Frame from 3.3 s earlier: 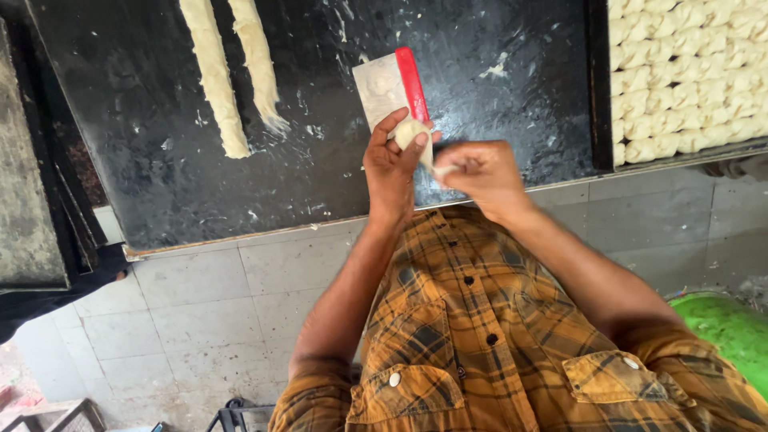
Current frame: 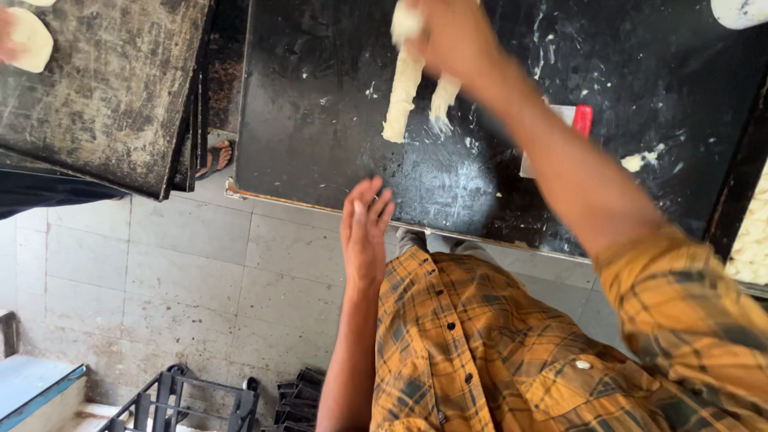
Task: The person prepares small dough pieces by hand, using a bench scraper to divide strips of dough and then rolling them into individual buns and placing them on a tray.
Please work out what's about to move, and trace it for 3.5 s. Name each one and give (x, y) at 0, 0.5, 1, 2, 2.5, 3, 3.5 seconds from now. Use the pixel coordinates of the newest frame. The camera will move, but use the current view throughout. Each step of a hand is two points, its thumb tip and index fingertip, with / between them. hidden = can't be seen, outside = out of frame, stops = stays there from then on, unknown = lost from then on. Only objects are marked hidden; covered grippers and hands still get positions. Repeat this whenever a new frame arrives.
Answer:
long dough strip: (406, 74) (365, 217) (389, 214) (610, 197) (670, 214) (672, 237) (658, 216)
left hand: (355, 203)/(366, 184) (292, 236)/(353, 199) (297, 233)/(366, 203) (519, 135)/(549, 169) (585, 151)/(605, 188) (594, 167)/(605, 209) (547, 153)/(566, 197)
right hand: (408, 42)/(410, 9) (422, 132)/(431, 112) (447, 163)/(455, 143) (621, 237)/(661, 202) (610, 252)/(657, 212) (582, 271)/(632, 224) (560, 260)/(602, 207)

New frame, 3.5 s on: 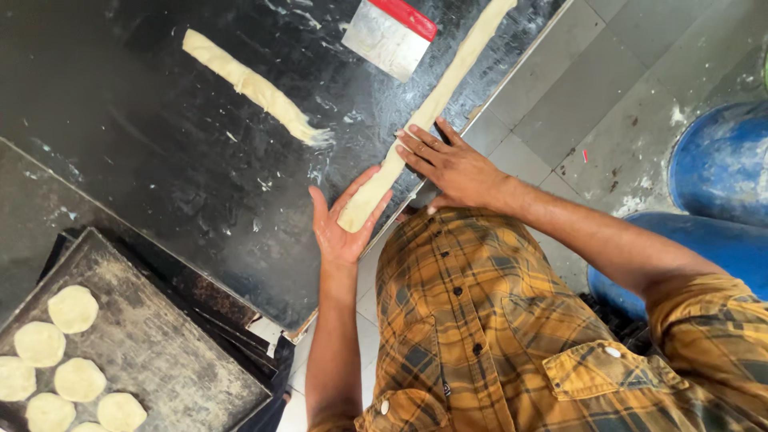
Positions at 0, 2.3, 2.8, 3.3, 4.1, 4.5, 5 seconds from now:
bench scraper with red handle: (389, 34) hidden outside outside outside outside outside
long dough strip: (428, 114) (476, 70) (462, 107) (455, 116) (447, 114) (435, 125) (439, 118)
left hand: (306, 186)/(373, 170) (351, 200)/(360, 219) (359, 243)/(368, 248) (353, 232)/(368, 247) (350, 193)/(358, 207) (352, 190)/(359, 201) (368, 174)/(371, 181)

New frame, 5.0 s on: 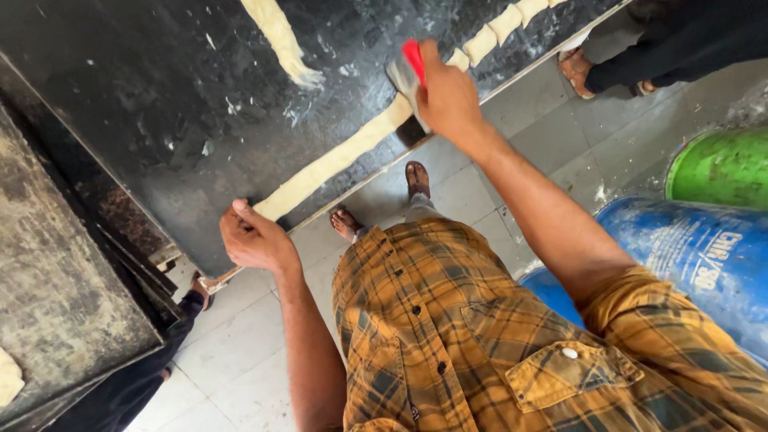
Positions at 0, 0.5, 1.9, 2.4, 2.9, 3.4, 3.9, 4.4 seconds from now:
bench scraper with red handle: (409, 78) (415, 47) (319, 102) (302, 113) (262, 86) stops
long dough strip: (335, 161) (348, 141) (313, 160) hidden hidden hidden hidden hidden
small dough piece: hidden hidden hidden (305, 163) (285, 224) (267, 224) (296, 187) (318, 169)
left hand: (238, 199)/(244, 206) (273, 161)/(266, 160) (283, 162)/(273, 155) (305, 175)/(296, 168) (278, 228)/(278, 213) (265, 225)/(257, 210) (289, 192)/(285, 158) (305, 179)/(313, 152)
right hand: (427, 85)/(427, 43) (426, 62)/(432, 29) (336, 120)/(330, 84) (329, 131)/(324, 102) (359, 46)/(352, 37) (317, 119)/(305, 118) (305, 192)/(299, 184) (325, 192)/(317, 178)

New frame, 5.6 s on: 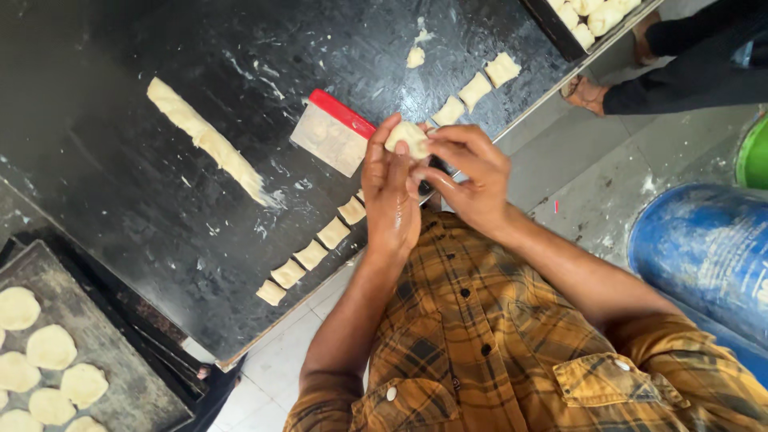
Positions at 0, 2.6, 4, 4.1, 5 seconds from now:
small dough piece: hidden (567, 74) (367, 149) (374, 145) (414, 157)
small dough scrap: (415, 56) (415, 56) (387, 120) (378, 142) hidden
left hand: (401, 146)/(399, 120) (495, 136)/(491, 124) (367, 149)/(364, 137) (372, 143)/(369, 126) (411, 170)/(420, 141)
right hand: (422, 169)/(430, 142) outside (402, 114)/(384, 104) (395, 141)/(376, 126) (419, 160)/(404, 131)

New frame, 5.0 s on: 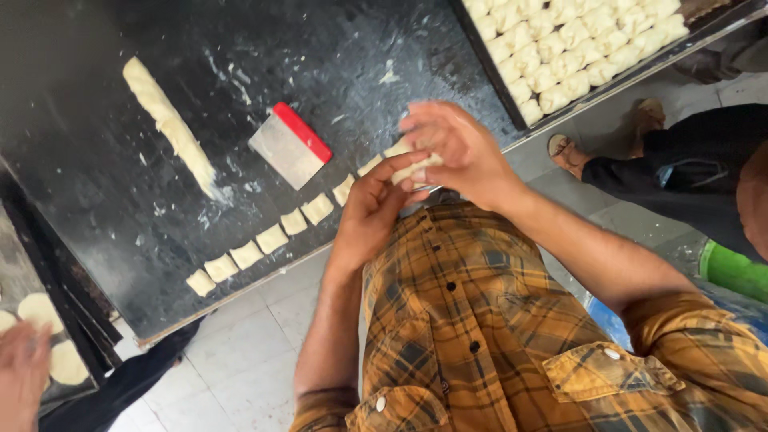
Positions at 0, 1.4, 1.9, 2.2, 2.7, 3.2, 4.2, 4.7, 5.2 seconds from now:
small dough piece: (415, 169) (593, 135) (724, 84) (725, 63) (726, 25) stops
small dough piece: hidden (558, 126) (521, 129) (500, 131) (468, 134) (331, 193) (278, 195) (361, 166) (431, 140)
left hand: (407, 184)/(421, 156) (612, 108)/(597, 94) (617, 126)/(602, 118) (554, 122)/(555, 117) (375, 166)/(379, 155) (328, 182)/(344, 180) (305, 190)/(293, 172) (373, 167)/(370, 151) (413, 161)/(425, 138)
right hand: (421, 173)/(409, 139) (642, 131)/(643, 110) outside/(759, 59) (723, 38)/(730, 24) (466, 145)/(469, 131) (345, 107)/(334, 98) (313, 183)/(297, 177) (374, 158)/(362, 150) (428, 155)/(421, 126)

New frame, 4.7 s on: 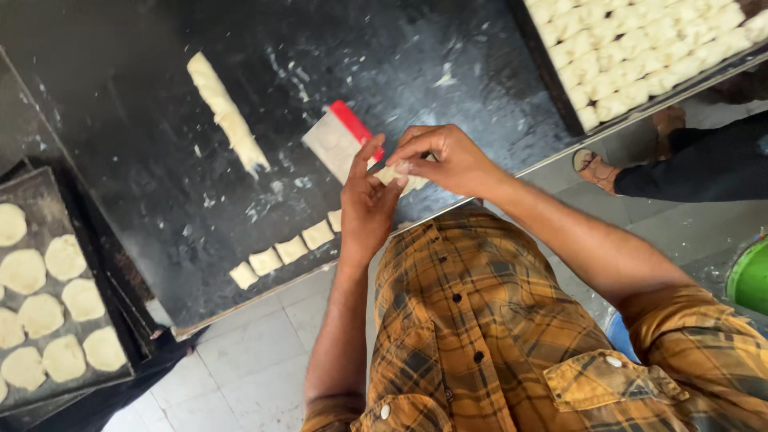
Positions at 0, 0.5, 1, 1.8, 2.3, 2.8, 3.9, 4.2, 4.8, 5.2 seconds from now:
small dough piece: (394, 176) (461, 152) (465, 164) (573, 111) outside outside stops
small dough piece: hidden hidden hidden hidden hidden (522, 128) (358, 237) (350, 222) (415, 179) (442, 164)
left hand: (402, 176)/(399, 160) (444, 170)/(456, 147) (469, 167)/(471, 142) (539, 105)/(547, 97) (630, 82)/(613, 74) (434, 157)/(428, 144) (353, 243)/(348, 229) (350, 221)/(334, 208) (418, 186)/(395, 152) (431, 176)/(439, 151)
right hand: (403, 167)/(391, 159) (461, 164)/(454, 135) (467, 163)/(467, 152) (569, 128)/(562, 94) outside (617, 84)/(607, 66) (326, 127)/(320, 123) (350, 149)/(345, 149) (424, 169)/(405, 154) (456, 176)/(446, 170)

